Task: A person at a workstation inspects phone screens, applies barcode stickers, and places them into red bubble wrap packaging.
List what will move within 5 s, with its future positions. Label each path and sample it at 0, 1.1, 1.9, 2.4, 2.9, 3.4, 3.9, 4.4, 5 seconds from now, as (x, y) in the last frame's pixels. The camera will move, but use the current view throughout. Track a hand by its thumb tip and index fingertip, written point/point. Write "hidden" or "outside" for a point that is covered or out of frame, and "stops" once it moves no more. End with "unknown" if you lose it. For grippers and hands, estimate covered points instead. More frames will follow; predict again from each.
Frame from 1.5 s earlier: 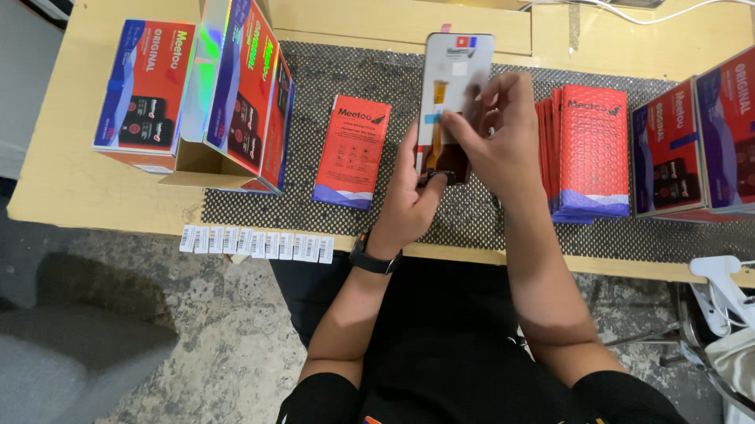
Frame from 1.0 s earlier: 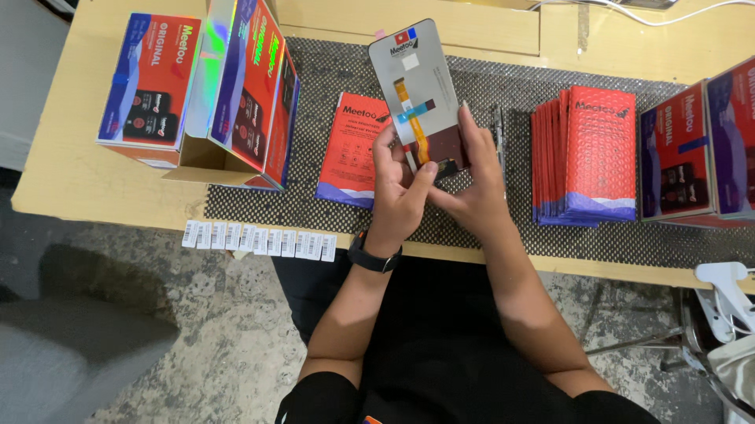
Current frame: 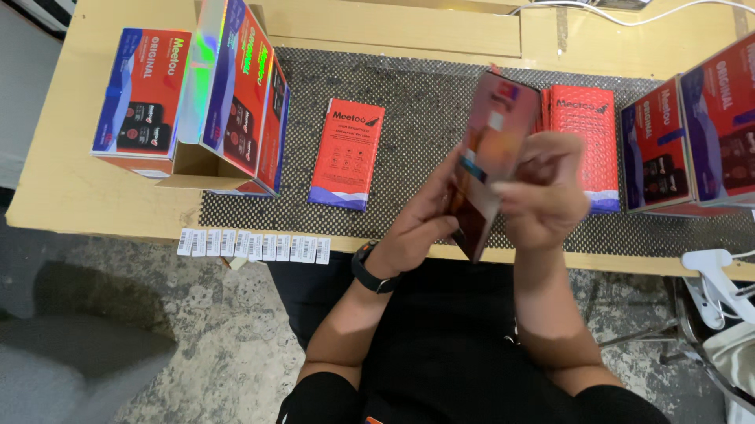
phone screen panel: (492, 163) (447, 143) (454, 164) (436, 216) (431, 207) (450, 141) (432, 117) (442, 109) (432, 96)
clear printed protective film: hidden hidden hidden hidden hidden hidden (432, 117) (445, 109) (432, 96)
left hand: (455, 224)/(454, 148) (436, 203)/(427, 144) (468, 248)/(475, 239) (429, 197)/(430, 182) (390, 161)/(386, 139) (410, 176)/(426, 175) (385, 159)/(388, 147) (417, 178)/(406, 146) (402, 169)/(392, 141)
right hand: (504, 199)/(492, 188) (468, 119)/(480, 76) (454, 146)/(442, 101) (427, 181)/(404, 133) (428, 171)/(413, 129) (489, 121)/(479, 100) (512, 104)/(509, 97) (477, 91)/(480, 97) (457, 216)/(461, 213)

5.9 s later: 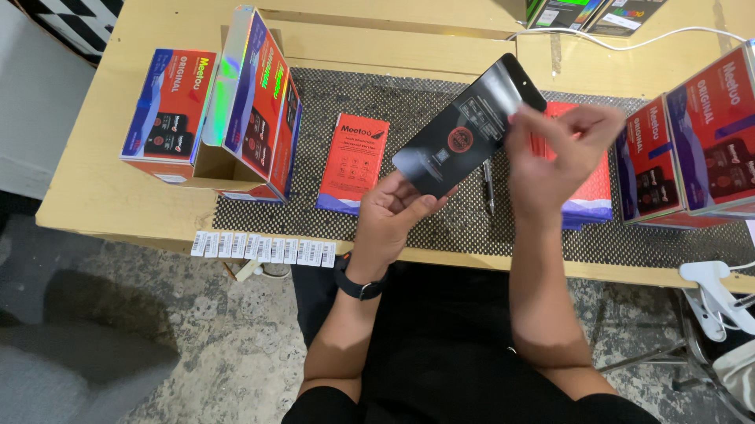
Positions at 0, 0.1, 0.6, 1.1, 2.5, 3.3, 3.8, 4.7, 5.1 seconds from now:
phone screen panel: (470, 126) (464, 123) (440, 120) (459, 190) (445, 175) (444, 178) (448, 177) (450, 184) (446, 193)
clear printed protective film: (465, 130) (447, 139) (442, 229) (464, 254) (437, 220) (443, 226) (448, 198) (454, 188) (449, 195)
left hand: (437, 199)/(438, 171) (440, 193)/(432, 165) (409, 198)/(402, 174) (399, 232)/(401, 190) (382, 190)/(359, 145) (380, 194)/(371, 154) (385, 197)/(379, 155) (390, 203)/(382, 158) (390, 212)/(393, 168)
right hand: (515, 107)/(518, 114) (464, 146)/(462, 147) (507, 270)/(507, 263) (544, 249)/(538, 246) (505, 238)/(500, 236) (509, 235)/(504, 234) (520, 215)/(514, 215) (521, 210)/(518, 208) (523, 212)/(520, 210)

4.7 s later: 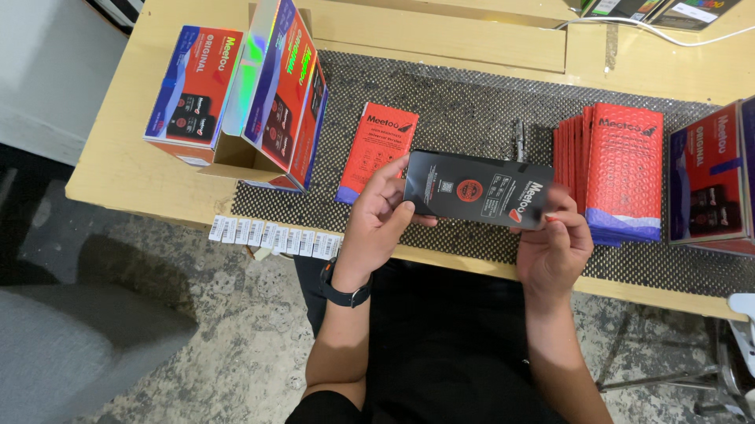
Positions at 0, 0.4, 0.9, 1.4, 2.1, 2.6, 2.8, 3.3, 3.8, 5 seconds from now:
phone screen panel: (478, 188) (473, 198) (466, 215) (455, 224) (445, 219) (474, 219) (508, 206) (549, 187) (516, 191) (496, 103)
clear printed protective film: (481, 193) (475, 200) (466, 215) (455, 224) (448, 221) (477, 214) (513, 196) (560, 151) (527, 155) (496, 103)
left hand: (411, 206)/(407, 157) (411, 215)/(418, 169) (396, 207)/(410, 179) (390, 198)/(402, 194) (376, 196)/(384, 196) (401, 203)/(404, 203) (426, 188)/(423, 192) (447, 159)/(443, 157) (414, 148)/(415, 143) (475, 188)/(450, 169)
right hand: (553, 222)/(550, 219) (556, 223)/(552, 221) (539, 238)/(548, 233) (533, 254)/(536, 244) (522, 245)/(519, 245) (576, 209)/(577, 207) (633, 180)/(634, 181) (727, 129)/(716, 129) (684, 144)/(681, 140) (502, 257)/(503, 174)

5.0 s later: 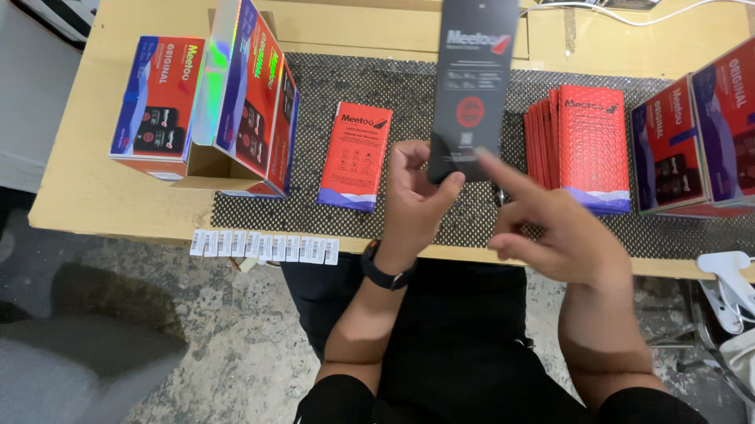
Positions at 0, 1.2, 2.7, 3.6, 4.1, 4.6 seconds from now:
phone screen panel: (472, 88) (480, 102) (497, 126) (441, 185) (430, 185) (433, 188)
clear printed protective film: (472, 88) (480, 102) (497, 126) (441, 185) (430, 185) (433, 188)
left hand: (458, 175)/(432, 158) (460, 166)/(442, 131) (463, 182)/(458, 142) (434, 151)/(431, 119) (398, 140)/(420, 129) (416, 152)/(422, 128)
right hand: (492, 241)/(484, 159) (462, 164)/(466, 151) (527, 138)/(505, 121) (459, 172)/(442, 170) (447, 175)/(431, 171) (447, 175)/(432, 170)

